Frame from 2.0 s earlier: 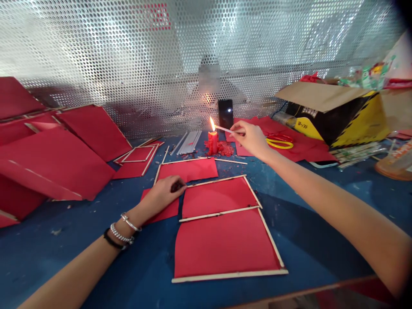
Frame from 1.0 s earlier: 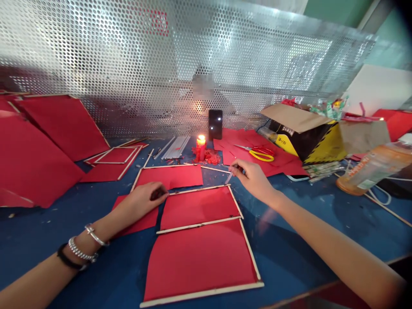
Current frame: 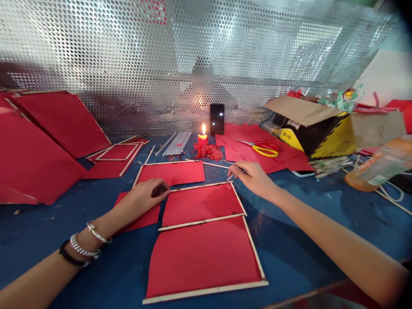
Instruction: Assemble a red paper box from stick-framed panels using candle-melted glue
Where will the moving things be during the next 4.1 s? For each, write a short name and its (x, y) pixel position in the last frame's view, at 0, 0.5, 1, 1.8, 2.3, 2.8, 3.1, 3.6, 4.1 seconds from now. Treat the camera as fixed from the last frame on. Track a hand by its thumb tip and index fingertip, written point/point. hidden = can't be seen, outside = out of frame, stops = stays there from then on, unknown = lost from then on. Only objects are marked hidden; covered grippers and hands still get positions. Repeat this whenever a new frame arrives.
translucent glue stick: (232, 173) (231, 175) (230, 173) (237, 172) (247, 154) (241, 160) (240, 162) (237, 161) (237, 156)
narrow stick-framed red panel: (171, 173) (171, 173) (171, 173) (171, 173) (171, 173) (173, 174) (176, 172) (176, 166) (186, 162)
left hand: (172, 192)/(167, 192) (171, 192)/(166, 193) (171, 192)/(167, 193) (171, 192)/(166, 193) (163, 182)/(162, 180) (143, 177)/(137, 181) (144, 171)/(140, 171) (143, 167)/(140, 159) (145, 167)/(141, 162)
right hand: (230, 167)/(230, 177) (229, 169)/(232, 182) (228, 166)/(229, 172) (238, 166)/(241, 168) (246, 156)/(243, 158) (241, 162)/(238, 163) (242, 161)/(239, 161) (236, 165)/(239, 163) (220, 174)/(227, 161)

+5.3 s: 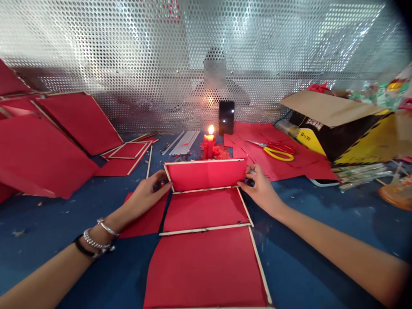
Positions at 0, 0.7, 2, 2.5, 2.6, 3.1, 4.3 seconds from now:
left hand: (173, 183)/(173, 178) (179, 194)/(178, 180) (179, 194)/(178, 193) (180, 194)/(180, 193) (179, 193)/(180, 194) (178, 193)/(179, 194) (211, 202)/(212, 195)

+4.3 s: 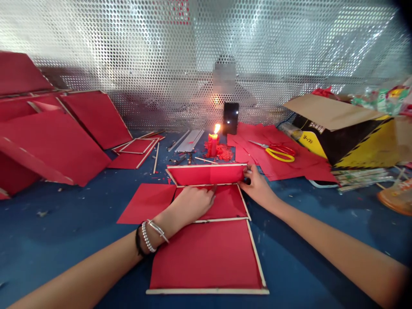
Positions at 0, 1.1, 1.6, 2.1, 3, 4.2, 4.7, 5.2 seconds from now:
translucent glue stick: hidden hidden hidden (244, 161) (255, 107) (225, 126) (227, 125) (235, 96)
left hand: (212, 196)/(214, 190) (207, 187)/(213, 181) (216, 173)/(213, 173) (212, 173)/(210, 173) (205, 166)/(206, 168) (207, 165)/(209, 170) stops
right hand: (238, 182)/(243, 171) (239, 181)/(244, 173) (240, 181)/(245, 173) (260, 164)/(258, 164) (264, 93)/(256, 102) (230, 124)/(234, 122) (232, 123)/(233, 122) unknown

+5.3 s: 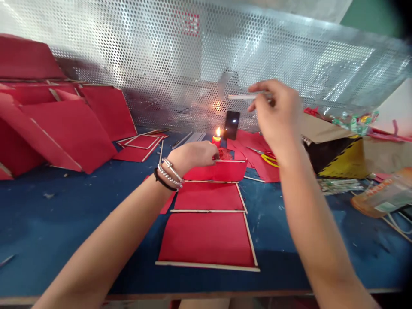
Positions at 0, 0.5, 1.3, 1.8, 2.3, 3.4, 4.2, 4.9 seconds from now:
translucent glue stick: (248, 96) (220, 185) (217, 181) (216, 181) (217, 182) (218, 178) (219, 177) (226, 178)
left hand: (212, 161)/(213, 166) (212, 163)/(213, 164) (210, 162)/(211, 164) (217, 166)/(218, 162) (212, 154)/(208, 159) (196, 145)/(208, 159) (195, 156)/(201, 156) (196, 155)/(203, 156)
right hand: (256, 104)/(247, 98) (226, 188)/(223, 187) (219, 181)/(223, 185) (217, 182)/(219, 184) (214, 184)/(210, 180) (217, 177)/(214, 177) (218, 178)/(217, 179) (224, 180)/(222, 180)

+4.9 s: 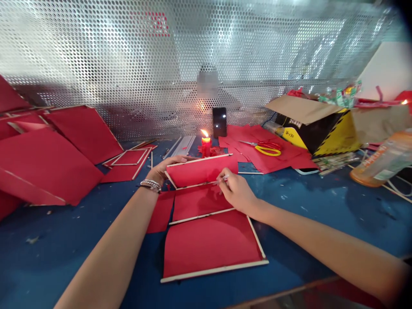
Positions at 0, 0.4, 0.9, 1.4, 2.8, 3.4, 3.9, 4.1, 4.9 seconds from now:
translucent glue stick: (222, 179) (219, 183) (218, 184) (218, 184) (220, 183) (220, 183) (241, 162) (280, 138) (249, 174)
narrow stick-framed red panel: (202, 170) (202, 175) (202, 175) (202, 175) (202, 174) (203, 175) (203, 181) (203, 185) (220, 192)
left hand: (187, 161)/(195, 160) (193, 152)/(204, 168) (196, 158)/(205, 171) (199, 159)/(208, 168) (199, 163)/(201, 170) (200, 161)/(208, 168) unknown
right hand: (220, 181)/(218, 182) (215, 182)/(217, 186) (214, 182)/(215, 187) (214, 184)/(214, 188) (216, 182)/(216, 187) (215, 182)/(215, 188) (235, 160)/(232, 165) (273, 140)/(261, 136) (248, 178)/(243, 174)

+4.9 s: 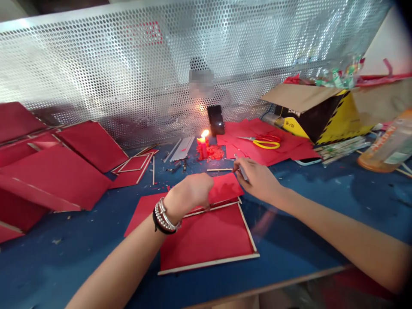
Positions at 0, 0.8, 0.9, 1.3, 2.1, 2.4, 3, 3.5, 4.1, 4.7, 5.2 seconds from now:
translucent glue stick: (241, 171) (216, 244) (218, 241) (218, 236) (254, 161) (256, 148) (242, 127) (216, 138) (215, 138) (220, 134) (218, 134)
narrow stick-framed red panel: (216, 190) (200, 172) (199, 172) (198, 171) (191, 190) (192, 190) (176, 200) (195, 204) (210, 201) (210, 199) (202, 199)
two-section stick-framed red panel: (205, 229) (203, 221) (202, 218) (203, 214) (226, 201) (235, 192) (228, 184) (228, 199) (234, 198) stops
left hand: (209, 206)/(206, 195) (185, 167)/(185, 168) (179, 166)/(181, 169) (178, 166)/(181, 168) (194, 175)/(193, 179) (195, 173)/(190, 182) (180, 171)/(165, 183) (195, 173)/(178, 186) (211, 170)/(212, 171) (204, 157)/(207, 162) (178, 148)/(181, 161)
right hand: (241, 174)/(235, 171) (227, 278)/(210, 253) (227, 263)/(211, 252) (232, 250)/(217, 250) (246, 171)/(244, 167) (247, 159)/(249, 150) (227, 143)/(231, 130) (217, 159)/(208, 141) (216, 163)/(210, 148) (213, 154)/(212, 141) (212, 156)/(211, 144)

